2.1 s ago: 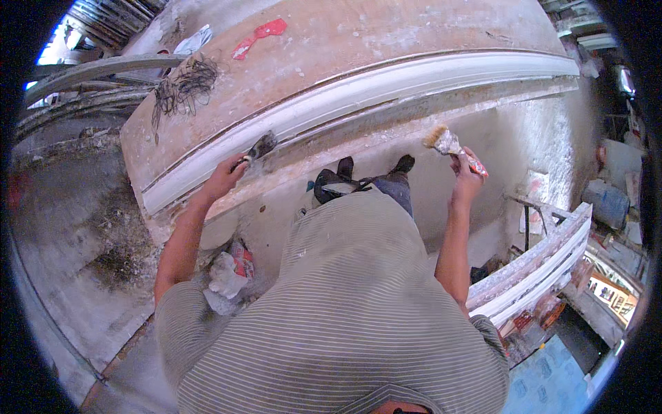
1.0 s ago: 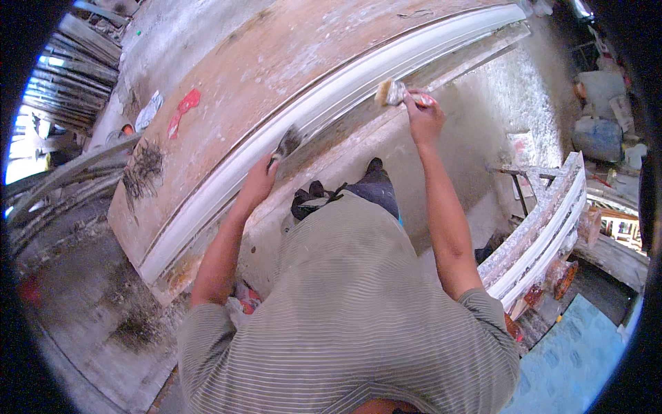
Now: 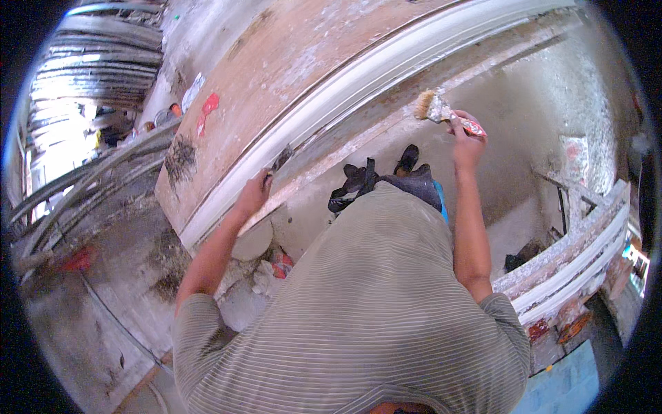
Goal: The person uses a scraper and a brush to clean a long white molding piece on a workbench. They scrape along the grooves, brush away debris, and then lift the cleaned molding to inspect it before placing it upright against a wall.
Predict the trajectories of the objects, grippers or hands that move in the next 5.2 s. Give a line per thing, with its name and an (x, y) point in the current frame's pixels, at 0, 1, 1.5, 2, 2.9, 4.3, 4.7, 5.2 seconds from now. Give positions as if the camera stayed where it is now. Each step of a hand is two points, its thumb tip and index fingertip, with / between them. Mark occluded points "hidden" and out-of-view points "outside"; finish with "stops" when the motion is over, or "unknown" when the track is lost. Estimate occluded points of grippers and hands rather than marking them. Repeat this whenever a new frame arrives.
metal scraper: (279, 161) (292, 162) (349, 119) (375, 98) (483, 30) (484, 32) (309, 137) (419, 59)
red-handled paintbrush: (446, 113) (460, 128) (458, 107) (479, 121) (509, 128) (549, 77) (487, 89) (477, 54)
left hand: (269, 179)/(267, 170) (281, 177)/(283, 163) (330, 133)/(337, 122) (358, 108)/(365, 98) (465, 36)/(464, 34) (473, 45)/(471, 38) (308, 154)/(305, 149) (410, 77)/(402, 71)
right hand: (454, 116)/(455, 112) (471, 131)/(474, 128) (468, 110)/(471, 106) (488, 127)/(491, 123) (517, 135)/(518, 133) (558, 82)/(558, 79) (498, 89)/(497, 85) (482, 59)/(482, 53)

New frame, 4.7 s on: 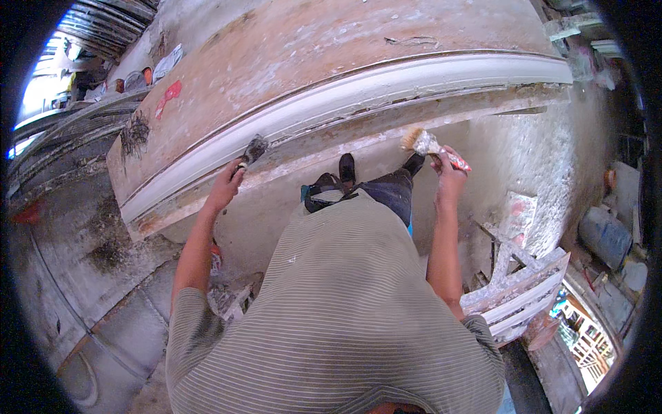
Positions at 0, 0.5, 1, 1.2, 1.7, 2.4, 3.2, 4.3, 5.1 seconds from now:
metal scraper: (252, 153) (375, 105) (383, 100) (428, 90) (481, 80) (495, 87) (532, 82) (507, 99) (450, 164)
red-handled paintbrush: (433, 148) (433, 117) (488, 87) (507, 94) (528, 153) (542, 166) (557, 128) (575, 88) (463, 96)
left hand: (247, 170)/(246, 163) (359, 121)/(356, 112) (370, 115)/(365, 103) (415, 104)/(408, 94) (471, 92)/(459, 86) (497, 96)/(487, 87) (528, 90)/(521, 83) (508, 114)/(499, 105) (466, 180)/(453, 177)
right hand: (445, 151)/(446, 147) (436, 123)/(438, 117) (488, 88)/(492, 85) (514, 102)/(516, 99) (531, 157)/(531, 155) (545, 172)/(544, 170) (561, 132)/(560, 131) (573, 89)/(572, 85) (469, 93)/(463, 88)

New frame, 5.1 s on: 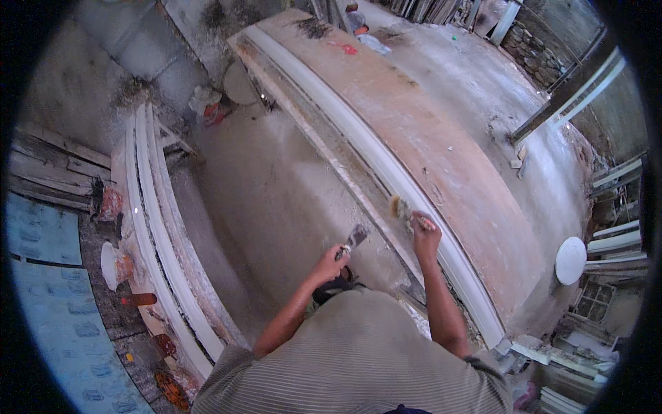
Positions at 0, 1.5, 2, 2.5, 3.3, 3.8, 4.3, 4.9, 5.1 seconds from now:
metal scraper: (354, 240) (227, 81) (222, 47) (244, 36) (268, 32) (278, 28) stops
red-handled paintbrush: (409, 214) (271, 51) (250, 36) (269, 30) (301, 37) stops
long white molding: (364, 141) (364, 141) (364, 141) (364, 141) (364, 141) (364, 141) (280, 51) (285, 51) (291, 60)
left hand: (347, 257)/(345, 249) (228, 90)/(228, 92) (222, 54)/(222, 56) (240, 43)/(243, 44) (253, 44)/(259, 44) (252, 43)/(257, 39) (251, 36)/(251, 38) (248, 32)/(252, 34) (249, 30)/(252, 34)
right hand: (415, 221)/(416, 215) (272, 49)/(274, 50) (253, 34)/(254, 33) (273, 29)/(275, 30) (267, 41)/(274, 41) (284, 38)/(287, 35) (283, 47)/(289, 50) (279, 54)/(284, 53) (282, 63)/(285, 72)

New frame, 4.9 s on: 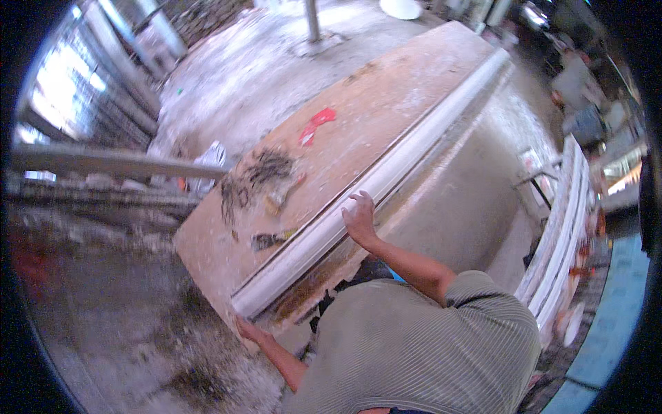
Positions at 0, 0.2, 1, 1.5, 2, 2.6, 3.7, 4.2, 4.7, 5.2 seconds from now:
metal scraper: (273, 239) (273, 239) (273, 239) (273, 239) (273, 239) (273, 239) (273, 239) (270, 242) (266, 237) (226, 299)
long white molding: (393, 166) (403, 160) (409, 150) (439, 111) (405, 132) (382, 164) (397, 156) (382, 166) stops
left hand: (238, 315)/(236, 310) (229, 315)/(233, 311) (314, 255)/(329, 254) (307, 242)/(302, 246) (300, 211)/(296, 219) (319, 233)/(314, 236) (356, 217)/(341, 217) (316, 259)/(303, 252) (278, 282)/(264, 283) (277, 291)/(255, 291)
right hand: (345, 210)/(353, 195) (359, 204)/(373, 198) (363, 193)/(357, 198) (422, 150)/(416, 159) (450, 82)/(445, 88) (458, 90)/(460, 96) (385, 114)/(381, 112) (286, 229)/(288, 224) (280, 232)/(270, 225) (245, 296)/(239, 294)

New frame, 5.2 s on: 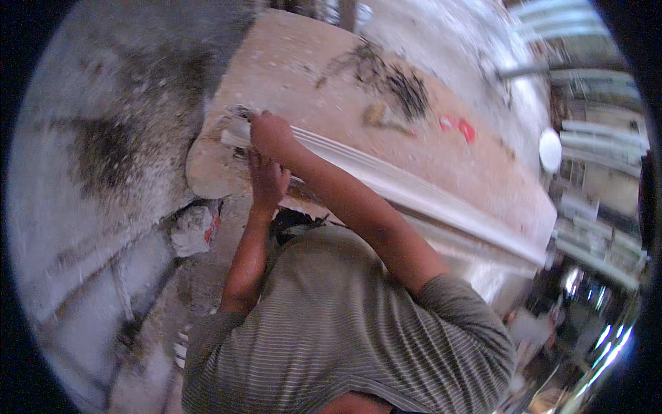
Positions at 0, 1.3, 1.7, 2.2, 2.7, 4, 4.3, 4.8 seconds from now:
metal scraper: (246, 114) (460, 209) (490, 222) (515, 238) (525, 243) (550, 240) (528, 260) (526, 260)
left hand: (289, 164)/(276, 142) (351, 178)/(363, 139) (465, 221)/(473, 199) (476, 225)/(482, 207) (472, 229)/(479, 212) (428, 272)/(420, 276) (447, 268)/(439, 270) (442, 259)/(435, 257)
right hand: (262, 132)/(257, 122) (453, 217)/(453, 205) (482, 226)/(483, 217) (505, 243)/(504, 239) (518, 252)/(517, 247) (546, 244)/(547, 236) (523, 259)/(523, 253) (521, 259)/(521, 253)

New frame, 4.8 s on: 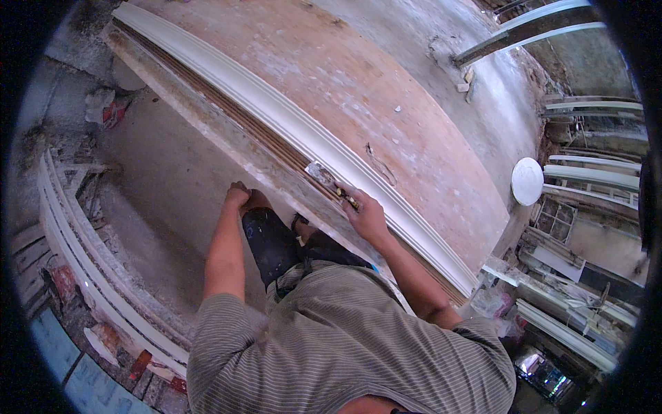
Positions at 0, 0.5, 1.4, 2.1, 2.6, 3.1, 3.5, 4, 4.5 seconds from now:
metal scraper: (330, 181) (316, 171) (193, 51) (151, 25) (134, 14) (131, 13) (158, 54) (220, 74) (291, 132)
left hand: (250, 193)/(243, 187) (235, 184)/(232, 184) (167, 66)/(169, 57) (137, 22)/(144, 14) (131, 1)/(137, 3) outside/(139, 3) (141, 25)/(150, 16) (171, 45)/(183, 32) (211, 47)/(213, 69)
right hand: (346, 206)/(342, 184) (328, 194)/(328, 175) (198, 57)/(202, 50) (152, 28)/(157, 24) (133, 19)/(138, 13) (122, 22)/(133, 14) (150, 54)/(159, 56) (206, 67)/(218, 79) (278, 115)/(289, 135)

